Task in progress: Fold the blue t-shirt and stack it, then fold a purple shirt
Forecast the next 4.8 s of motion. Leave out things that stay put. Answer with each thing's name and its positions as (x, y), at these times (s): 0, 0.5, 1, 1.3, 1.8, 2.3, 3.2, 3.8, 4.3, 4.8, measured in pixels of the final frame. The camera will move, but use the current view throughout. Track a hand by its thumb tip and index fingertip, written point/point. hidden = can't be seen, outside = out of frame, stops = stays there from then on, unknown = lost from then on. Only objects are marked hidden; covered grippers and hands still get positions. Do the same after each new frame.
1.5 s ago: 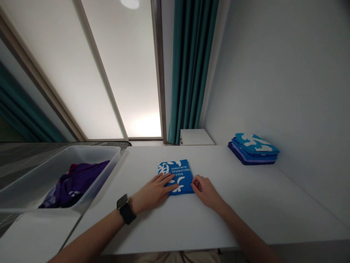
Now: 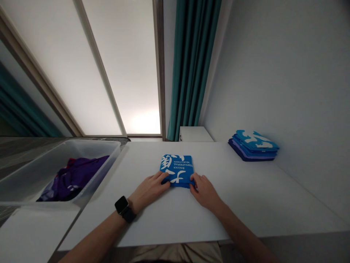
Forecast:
left hand: (165, 187)/(169, 186) (162, 184)/(165, 187) (160, 184)/(162, 179) (161, 183)/(161, 181) (158, 182)/(161, 182) (159, 182)/(162, 179) (172, 190)/(174, 188) (172, 189)/(170, 191) (170, 188)/(173, 183) (157, 172)/(160, 163)
right hand: (193, 185)/(191, 183) (194, 187)/(190, 187) (192, 187)/(189, 184) (192, 187)/(189, 185) (192, 187)/(189, 187) (199, 182)/(195, 180) (197, 181)/(194, 181) (198, 184)/(194, 183) (200, 185)/(194, 185) (202, 180)/(197, 180)

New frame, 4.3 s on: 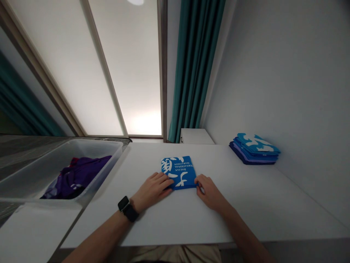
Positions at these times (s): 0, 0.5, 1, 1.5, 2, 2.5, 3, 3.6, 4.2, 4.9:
folded blue t-shirt with white marathon print: (178, 171) (179, 170) (185, 175) (185, 179) (185, 179) (185, 180) (184, 179) (182, 180) (190, 186) (190, 185)
left hand: (171, 189)/(174, 184) (158, 173)/(161, 164) (166, 185)/(170, 184) (159, 171)/(163, 164) (165, 168)/(168, 167) (164, 167)/(166, 169) (162, 166)/(168, 163) (174, 174)/(175, 164) (168, 175)/(172, 169) (167, 174)/(168, 175)
right hand: (201, 187)/(195, 186) (203, 182)/(198, 182) (208, 174)/(205, 171) (203, 175)/(198, 171) (202, 175)/(197, 170) (201, 175)/(196, 170) (202, 175)/(198, 168) (182, 175)/(184, 164) (187, 169)/(187, 159) (185, 187)/(187, 173)

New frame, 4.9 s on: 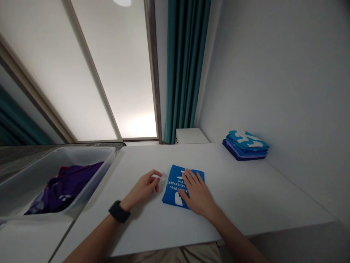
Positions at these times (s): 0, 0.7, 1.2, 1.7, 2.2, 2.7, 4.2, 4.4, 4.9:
left hand: (161, 177)/(162, 178) (172, 189)/(171, 185) (171, 193)/(171, 187) (175, 189)/(180, 175) (168, 175)/(171, 166) (174, 163)/(171, 170) (176, 176)/(178, 165) (168, 174)/(170, 165) (186, 161)/(186, 164)
right hand: (180, 189)/(182, 174) (179, 190)/(182, 174) (186, 183)/(186, 173) (185, 185)/(184, 173) (189, 180)/(190, 170) (189, 181)/(189, 171) (195, 168)/(196, 172) (193, 171)/(197, 173) (187, 173)/(195, 176)

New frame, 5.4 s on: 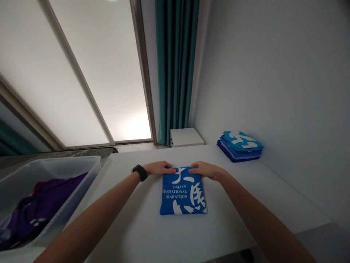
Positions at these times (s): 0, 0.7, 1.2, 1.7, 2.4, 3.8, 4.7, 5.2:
folded blue t-shirt with white marathon print: (183, 189) (207, 174) (238, 173) (244, 174) (245, 136) stops
left hand: (177, 170)/(175, 175) (199, 155)/(195, 159) (230, 156)/(231, 158) (237, 157)/(238, 159) (235, 126)/(236, 128) (230, 125)/(228, 127) (228, 127)/(227, 129) (226, 127)/(226, 127)
right hand: (186, 171)/(188, 173) (213, 155)/(213, 158) (243, 155)/(239, 156) (251, 165)/(244, 166) (249, 126)/(247, 128) (259, 136)/(256, 138) (259, 138)/(256, 141) (271, 143)/(264, 142)

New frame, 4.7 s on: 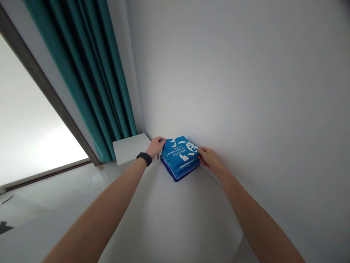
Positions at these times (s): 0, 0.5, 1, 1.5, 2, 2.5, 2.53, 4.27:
left hand: (167, 141)/(167, 143) (164, 143)/(165, 141) (188, 165)/(190, 154) (184, 162)/(190, 154) (184, 166)/(185, 151) (170, 169)/(168, 154) (169, 169)/(167, 154) (173, 156)/(174, 145)
right hand: (197, 150)/(195, 152) (206, 153)/(201, 151) (199, 165)/(195, 157) (203, 165)/(200, 157) (182, 143)/(179, 138) (172, 143)/(170, 138) (171, 144)/(170, 138) (204, 157)/(201, 148)

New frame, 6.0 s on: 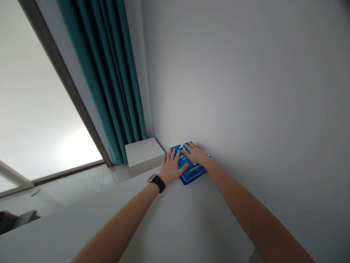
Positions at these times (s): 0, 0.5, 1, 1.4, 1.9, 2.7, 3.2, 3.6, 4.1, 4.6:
left hand: (188, 164)/(180, 151) (186, 167)/(181, 154) (177, 183)/(173, 168) (158, 201)/(158, 184) (107, 246)/(117, 233) outside outside outside unknown
right hand: (183, 151)/(184, 145) (193, 154)/(192, 147) (184, 174)/(181, 162) (168, 193)/(162, 181) (154, 213)/(149, 203) outside outside outside unknown

